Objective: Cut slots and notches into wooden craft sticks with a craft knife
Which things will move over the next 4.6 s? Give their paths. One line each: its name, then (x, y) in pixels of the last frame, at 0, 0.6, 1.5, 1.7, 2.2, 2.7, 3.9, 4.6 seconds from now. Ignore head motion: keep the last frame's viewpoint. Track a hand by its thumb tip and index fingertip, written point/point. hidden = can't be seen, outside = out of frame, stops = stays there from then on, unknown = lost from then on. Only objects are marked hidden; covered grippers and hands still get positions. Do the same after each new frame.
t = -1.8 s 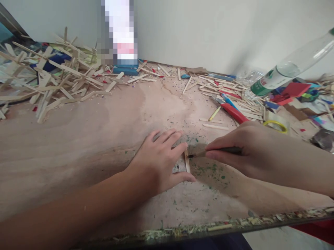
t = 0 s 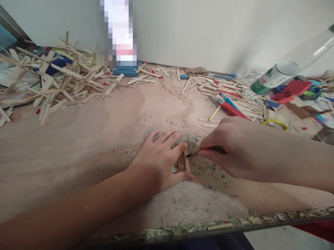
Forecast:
notched wooden craft stick: (186, 160) (186, 161) (187, 161) (187, 161) (186, 162) (178, 154) (187, 146) (186, 148)
left hand: (194, 179)/(184, 149) (194, 179)/(184, 149) (195, 179)/(184, 149) (195, 178)/(184, 149) (189, 180)/(187, 147) (175, 159)/(180, 158) (180, 148)/(179, 157) (181, 150)/(178, 163)
right hand: (202, 151)/(212, 165) (203, 152)/(201, 159) (203, 153)/(209, 162) (205, 154)/(200, 157) (206, 154)/(207, 164) (213, 148)/(203, 151) unknown

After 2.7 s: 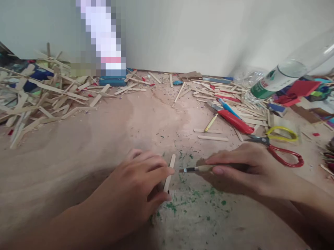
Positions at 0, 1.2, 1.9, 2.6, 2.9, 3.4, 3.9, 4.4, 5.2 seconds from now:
wooden-handled craft knife: (217, 167) hidden (208, 167) (212, 169) (215, 169) (213, 168) (213, 167) stops
notched wooden craft stick: (169, 174) (177, 167) (177, 168) (177, 169) (178, 169) (177, 168) stops
left hand: (166, 180)/(170, 180) (167, 174)/(170, 178) (169, 175)/(169, 185) (166, 177)/(170, 183) (168, 177)/(173, 184) (165, 178)/(172, 182) (161, 177)/(170, 184) (165, 178)/(168, 188) (166, 175)/(170, 181)

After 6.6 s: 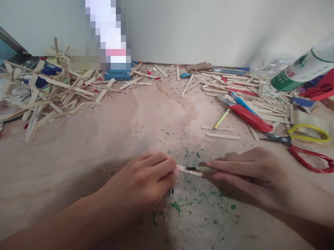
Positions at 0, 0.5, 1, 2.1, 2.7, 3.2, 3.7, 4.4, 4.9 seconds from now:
notched wooden craft stick: (184, 169) (185, 169) (184, 169) (186, 167) (187, 177) (188, 179) (185, 180) stops
left hand: (168, 171)/(175, 179) (163, 169)/(178, 178) (165, 170)/(179, 176) (165, 169)/(178, 176) (160, 167)/(182, 165) (160, 169)/(184, 165) (163, 171)/(184, 166) (179, 175)/(185, 165) (178, 173)/(184, 166)
right hand: (212, 175)/(199, 173) (211, 172)/(203, 175) (214, 173)/(207, 177) (217, 172)/(207, 175) (217, 174)/(209, 176) (216, 174)/(195, 171) unknown

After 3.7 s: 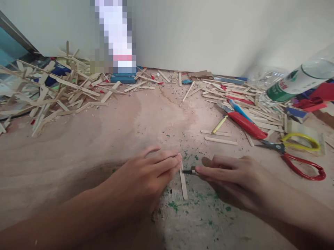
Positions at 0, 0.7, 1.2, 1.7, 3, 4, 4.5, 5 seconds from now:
notched wooden craft stick: (183, 181) (183, 181) (182, 180) (182, 180) (183, 173) stops
left hand: (162, 172)/(182, 168) (177, 175)/(183, 166) (176, 173)/(182, 167) (179, 177)/(181, 168) (172, 181)/(173, 181) (164, 182)/(172, 184) stops

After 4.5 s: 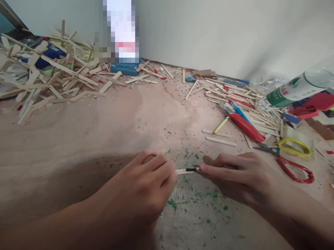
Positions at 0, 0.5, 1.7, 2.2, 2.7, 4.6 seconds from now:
wooden-handled craft knife: (218, 171) (216, 172) hidden (228, 179) (230, 173) (226, 162)
notched wooden craft stick: (182, 172) (181, 171) (187, 176) (186, 173) (193, 170) (194, 161)
left hand: (165, 179)/(173, 181) (163, 178)/(173, 182) (179, 197)/(178, 200) (170, 181)/(176, 179) (199, 175)/(191, 153) (202, 171)/(194, 146)

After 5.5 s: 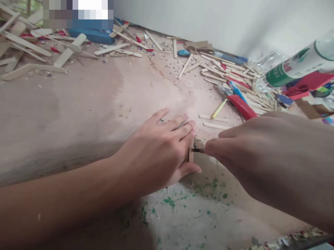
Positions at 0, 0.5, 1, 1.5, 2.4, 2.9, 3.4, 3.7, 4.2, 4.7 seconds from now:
wooden-handled craft knife: (230, 153) (230, 151) (235, 147) (232, 148) (229, 148) (227, 148) (240, 148) (244, 153) (241, 148) outside
notched wooden craft stick: (192, 151) (191, 151) (191, 151) (192, 150) (193, 150) (190, 148) (211, 136) (221, 140) (204, 145) (200, 133)
left hand: (201, 159)/(192, 134) (203, 160)/(193, 131) (203, 161)/(194, 131) (200, 162)/(194, 132) (201, 162)/(191, 133) (199, 159)/(192, 130) (223, 153)/(191, 154) (225, 168)/(215, 184) (192, 141)/(194, 153) (180, 125)/(178, 136)
right hand: (224, 154)/(226, 172) (214, 143)/(217, 159) (221, 147)/(224, 156) (217, 142)/(222, 153) (231, 148)/(229, 169) (235, 147)/(219, 155) (225, 147)/(215, 142) (228, 153)/(220, 150) (227, 144)/(217, 142) (284, 110)/(262, 97)

